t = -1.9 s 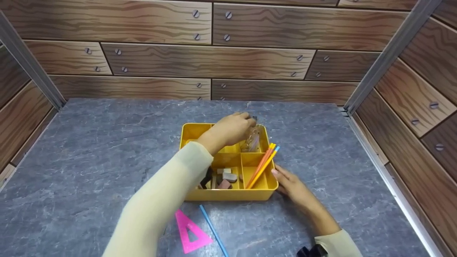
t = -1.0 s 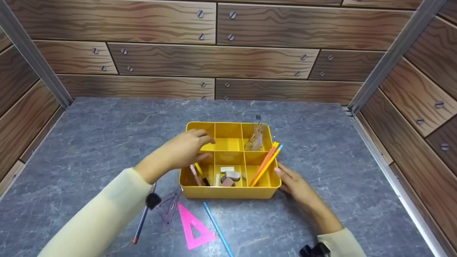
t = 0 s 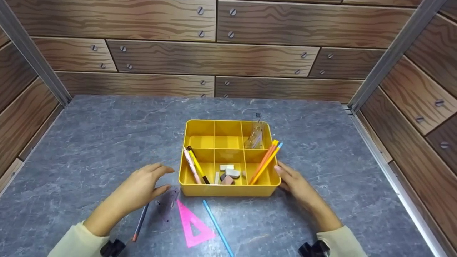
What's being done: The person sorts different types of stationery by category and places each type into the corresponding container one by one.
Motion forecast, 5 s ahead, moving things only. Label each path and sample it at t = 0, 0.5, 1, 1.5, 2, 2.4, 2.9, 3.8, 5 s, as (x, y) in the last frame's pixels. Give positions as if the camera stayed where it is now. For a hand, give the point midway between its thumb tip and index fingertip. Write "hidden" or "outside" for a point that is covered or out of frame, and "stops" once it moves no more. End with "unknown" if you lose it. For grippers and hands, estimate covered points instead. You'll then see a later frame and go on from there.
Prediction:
transparent purple set square: (169, 203) (169, 203) (169, 204) (170, 203) (170, 200) (161, 188) (172, 170) (220, 145) (255, 130)
left hand: (181, 182) (175, 193) (175, 200) (171, 195) (172, 199) (164, 185) (177, 168) (222, 146) (257, 126)

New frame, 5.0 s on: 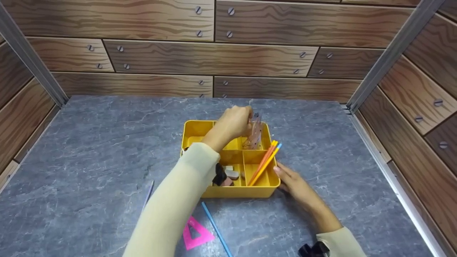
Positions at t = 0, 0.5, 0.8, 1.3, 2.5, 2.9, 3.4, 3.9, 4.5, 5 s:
left hand: (255, 127) (259, 130) (257, 134) (257, 135) (222, 168) (212, 197) (206, 218) (205, 231) (200, 225) (198, 229)

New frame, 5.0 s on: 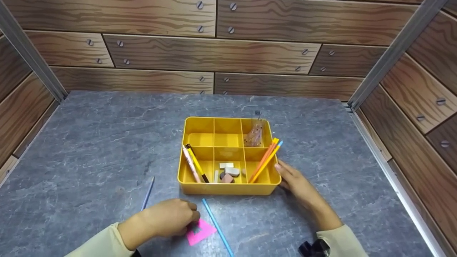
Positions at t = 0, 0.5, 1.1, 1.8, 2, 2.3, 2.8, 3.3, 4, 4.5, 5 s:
pink set square: (198, 228) (197, 227) (197, 228) (212, 216) (221, 204) (230, 185) (241, 150) (252, 133) (258, 121) (261, 124) (255, 132)
left hand: (198, 226) (201, 217) (205, 212) (215, 206) (226, 196) (233, 184) (241, 158) (254, 139) (261, 126) (262, 125) (252, 129)

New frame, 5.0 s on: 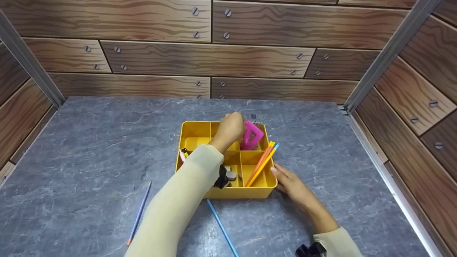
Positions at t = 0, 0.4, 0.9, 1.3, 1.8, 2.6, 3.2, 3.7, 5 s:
light blue pencil with green end: (224, 231) (224, 231) (224, 231) (224, 231) (224, 231) (223, 234) (220, 238) (235, 217) (258, 144)
left hand: (248, 132) (249, 137) (244, 151) (240, 178) (240, 218) (234, 242) (233, 236) (243, 216) (267, 144)

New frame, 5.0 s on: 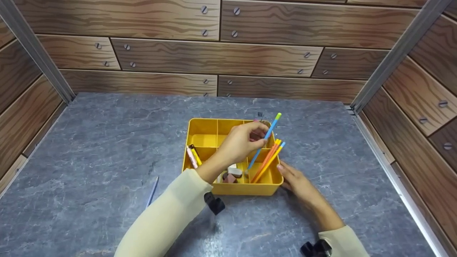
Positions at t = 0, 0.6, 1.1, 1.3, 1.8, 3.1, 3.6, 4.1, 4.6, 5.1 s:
light blue pencil with green end: (265, 141) (266, 151) (266, 155) stops
purple pencil with orange end: (152, 193) (152, 193) (152, 193) (152, 193) (152, 193) (152, 193) (152, 193) (142, 205) (138, 210) (148, 204)
left hand: (274, 141) (275, 151) (271, 157) (269, 157) (253, 158) (186, 185) (169, 207) (159, 210) (153, 207) (156, 205)

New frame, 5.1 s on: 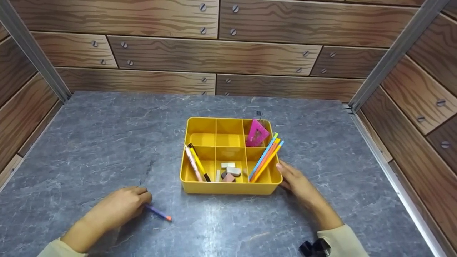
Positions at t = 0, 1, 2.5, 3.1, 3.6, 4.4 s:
purple pencil with orange end: (146, 205) (167, 178) (247, 148) (266, 152) (263, 156) (255, 159)
left hand: (155, 205) (181, 182) (254, 152) (271, 157) (267, 162) (256, 162)

